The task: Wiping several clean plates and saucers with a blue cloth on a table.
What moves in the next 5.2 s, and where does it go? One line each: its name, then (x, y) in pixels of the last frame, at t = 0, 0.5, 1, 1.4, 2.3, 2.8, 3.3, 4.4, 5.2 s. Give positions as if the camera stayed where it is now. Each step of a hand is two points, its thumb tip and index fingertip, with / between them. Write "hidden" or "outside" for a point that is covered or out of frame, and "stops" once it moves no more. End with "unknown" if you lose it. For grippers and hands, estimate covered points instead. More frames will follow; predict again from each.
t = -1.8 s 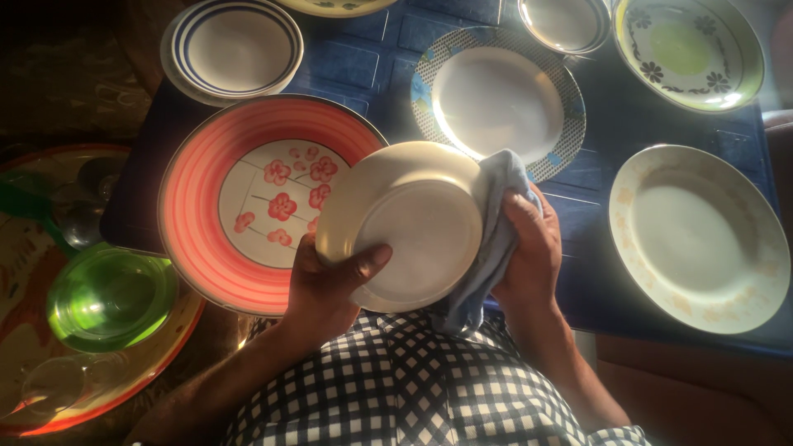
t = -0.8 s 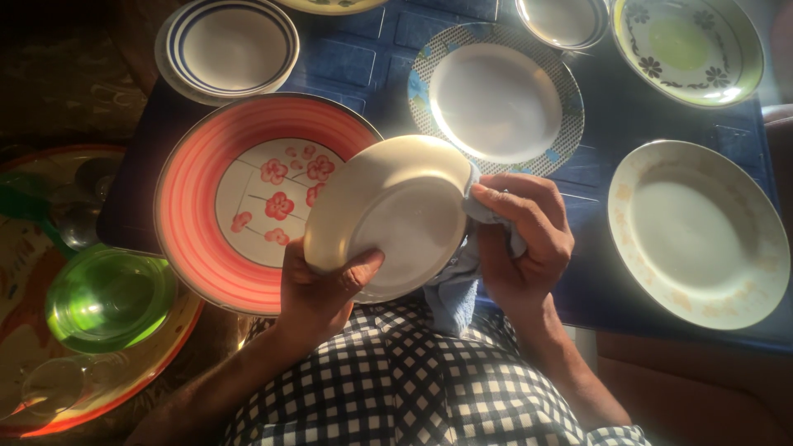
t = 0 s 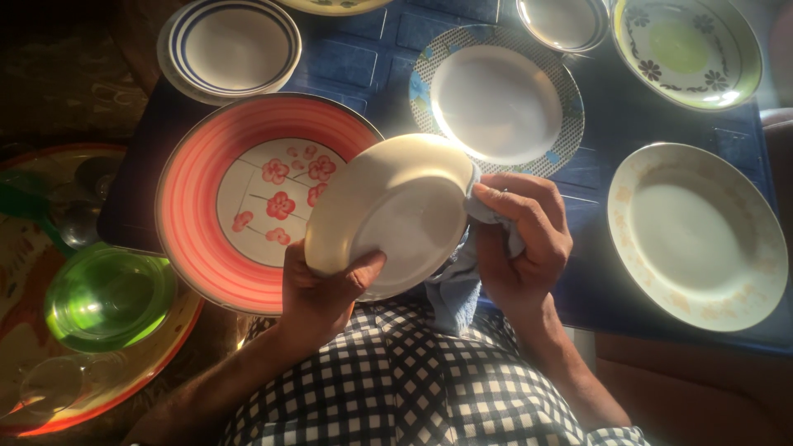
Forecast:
cream saucer: (389, 218) (392, 221) (397, 229) (394, 235) (364, 199) (362, 195) (381, 209) (364, 198) (390, 212)
blue cloth: (461, 266) (461, 266) (462, 253) (451, 229) (445, 262) (470, 234) (425, 211) (428, 223) (444, 244)
left hand: (374, 263)/(374, 236) (376, 265)/(376, 229) (392, 276)/(395, 270) (398, 276)/(404, 267) (352, 252)/(345, 222) (349, 243)/(348, 216) (371, 242)/(369, 242) (351, 234)/(351, 211) (392, 264)/(395, 262)
right hand: (488, 217)/(479, 191) (490, 226)/(477, 185) (487, 236)/(467, 193) (461, 237)/(449, 197) (460, 213)/(450, 170) (497, 202)/(505, 165) (435, 229)/(421, 196) (443, 251)/(425, 243) (458, 205)/(462, 159)

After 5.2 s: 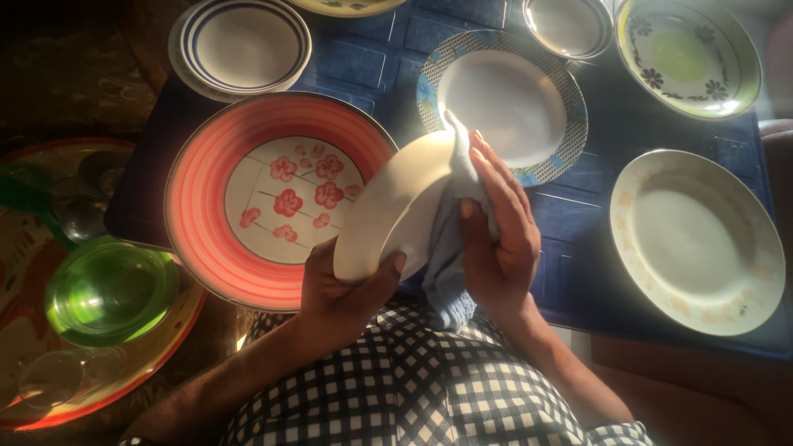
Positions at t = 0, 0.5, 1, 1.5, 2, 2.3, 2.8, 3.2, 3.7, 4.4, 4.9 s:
cream saucer: (396, 208) (381, 192) (411, 202) (406, 222) (380, 196) (368, 182) (368, 180) (375, 195) (388, 207) (443, 186) (390, 197)
blue cloth: (451, 242) (440, 257) (469, 257) (479, 253) (487, 235) (417, 242) (386, 267) (464, 242) (474, 257) (486, 281) (432, 284)
left hand: (397, 261)/(400, 258) (377, 254)/(380, 226) (380, 282)/(392, 231) (392, 259)/(395, 244) (358, 235)/(367, 211) (349, 220)/(350, 195) (349, 217)/(352, 194) (356, 234)/(362, 199) (360, 247)/(364, 205) (374, 232)/(331, 143) (353, 255)/(366, 239)
right hand: (466, 202)/(472, 156) (461, 205)/(439, 173) (485, 200)/(465, 168) (498, 189)/(474, 173) (538, 216)/(524, 177) (415, 257)/(418, 226) (394, 295)/(380, 280) (468, 221)/(471, 189) (499, 203)/(460, 194) (468, 264)/(489, 223) (406, 290)/(411, 254)

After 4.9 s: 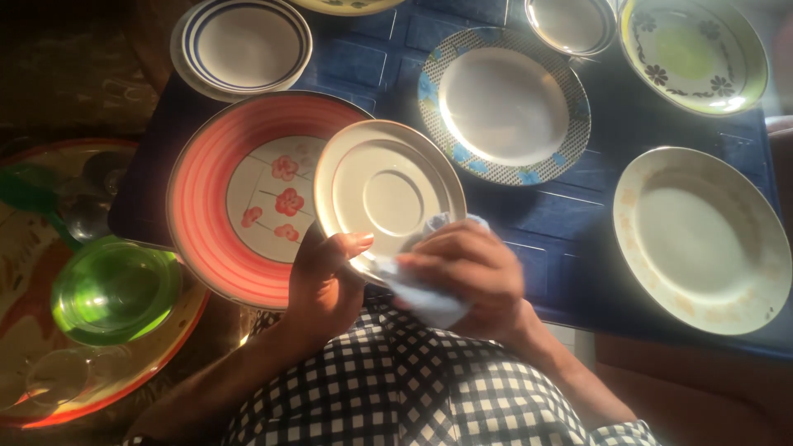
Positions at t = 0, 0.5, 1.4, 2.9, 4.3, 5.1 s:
cream saucer: (389, 198) (394, 218) (394, 210) (375, 212) (354, 221) (329, 220)
blue cloth: (431, 285) (421, 233) (467, 249) (474, 281) (457, 283) (446, 283)
left hand: (353, 257)/(365, 240) (376, 270)/(389, 252) (354, 276)/(372, 274) (332, 269)/(344, 221) (282, 229)/(295, 189) (274, 232)/(262, 174)
right hand: (405, 291)/(410, 255) (421, 264)/(429, 213) (462, 210)/(462, 186) (448, 230)/(467, 211) (431, 215)/(420, 196) (402, 220)/(397, 201)

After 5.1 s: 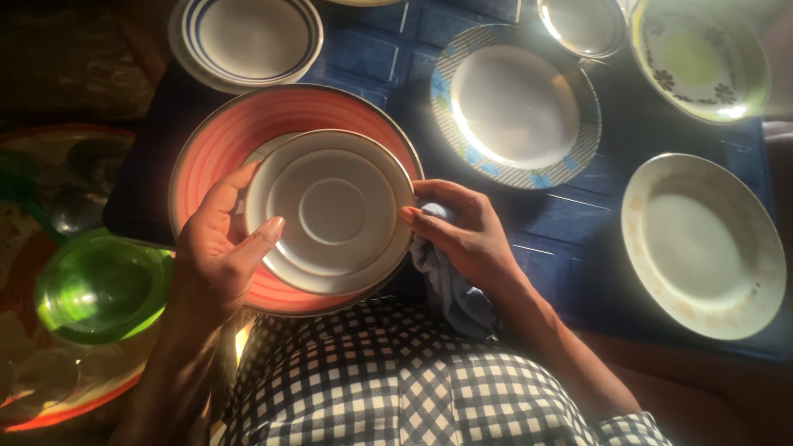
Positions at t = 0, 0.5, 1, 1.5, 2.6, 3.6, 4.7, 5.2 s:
cream saucer: (330, 212) (311, 220) (307, 226) (304, 227) (277, 202) stops
blue cloth: (449, 279) (446, 288) (450, 297) (455, 301) (427, 187) (380, 120) (431, 167) (469, 143)
blue-striped saucer: (252, 36) (252, 36) (252, 36) (252, 36) (252, 36) (242, 8) (314, 42) (377, 147)
left hand: (276, 222)/(266, 162) (278, 222)/(240, 162) (292, 222)/(242, 166) (295, 219)/(238, 167) (244, 129)/(186, 73) (201, 12)/outside (293, 109)/(262, 43) (361, 181)/(354, 140)
right hand: (406, 215)/(401, 195) (392, 240)/(385, 181) (383, 248)/(367, 184) (373, 246)/(366, 196) (378, 111)/(369, 90) (294, 38)/(316, 46) (406, 79)/(399, 50) (507, 120)/(514, 55)

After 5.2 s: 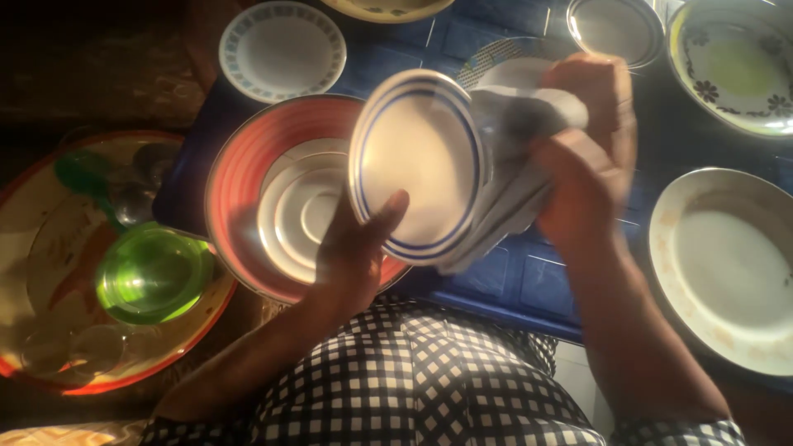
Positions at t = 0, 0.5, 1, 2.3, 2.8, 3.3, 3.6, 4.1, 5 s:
blue cloth: (508, 167) (424, 221) (440, 219) (456, 152) (451, 242) (410, 244) (476, 258) (447, 226) (524, 247)
blue-striped saucer: (416, 167) (425, 180) (395, 164) (403, 158) (398, 145) (413, 157) (419, 155) (440, 175) (469, 198)
left hand: (400, 200)/(395, 160) (378, 200)/(381, 170) (315, 162)/(354, 137) (340, 179)/(351, 148) (314, 160)/(373, 128) (325, 165)/(375, 139) (338, 158)/(388, 136) (345, 154)/(414, 140) (457, 260)/(459, 222)
right hand: (549, 146)/(558, 83) (409, 229)/(411, 193) (471, 232)/(443, 234) (481, 184)/(452, 152) (464, 238)/(448, 198) (434, 290)/(421, 266) (497, 276)/(492, 262) (452, 255)/(451, 247) (557, 175)/(561, 149)

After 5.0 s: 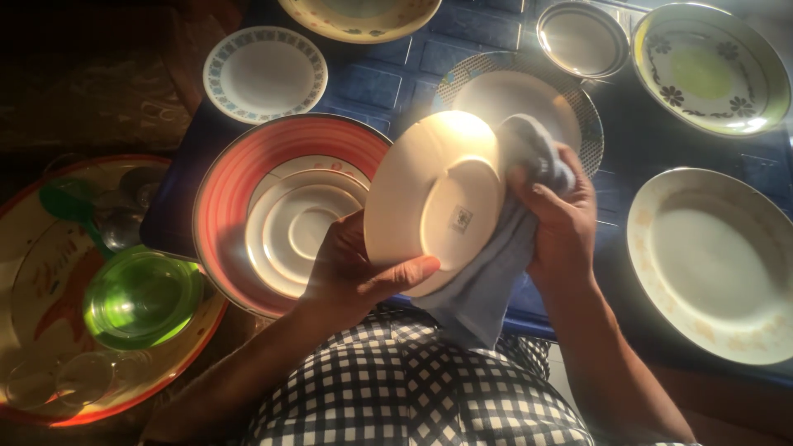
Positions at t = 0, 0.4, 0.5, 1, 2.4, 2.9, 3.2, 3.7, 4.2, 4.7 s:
blue cloth: (498, 248) (413, 198) (419, 192) (469, 246) (534, 218) (551, 302) (552, 316) (547, 321) (447, 281) (550, 235)
blue-striped saucer: (434, 204) (423, 198) (420, 204) (427, 198) (438, 201) (471, 250) (468, 253) (510, 223) (454, 184) (449, 193)
left hand: (429, 266)/(430, 228) (439, 269)/(440, 229) (441, 273)/(444, 235) (436, 270)/(441, 248) (402, 246)/(397, 204) (426, 287)/(440, 238) (418, 279)/(433, 225) (440, 255)/(428, 171) (429, 229)/(440, 228) (426, 248)/(435, 223)
right hand: (523, 175)/(526, 149) (425, 265)/(419, 208) (437, 248)/(426, 190) (494, 195)/(499, 145) (539, 226)/(555, 183) (611, 217)/(563, 201) (608, 218)/(562, 209) (573, 283)/(582, 222) (458, 297)/(443, 256) (529, 215)/(574, 174)

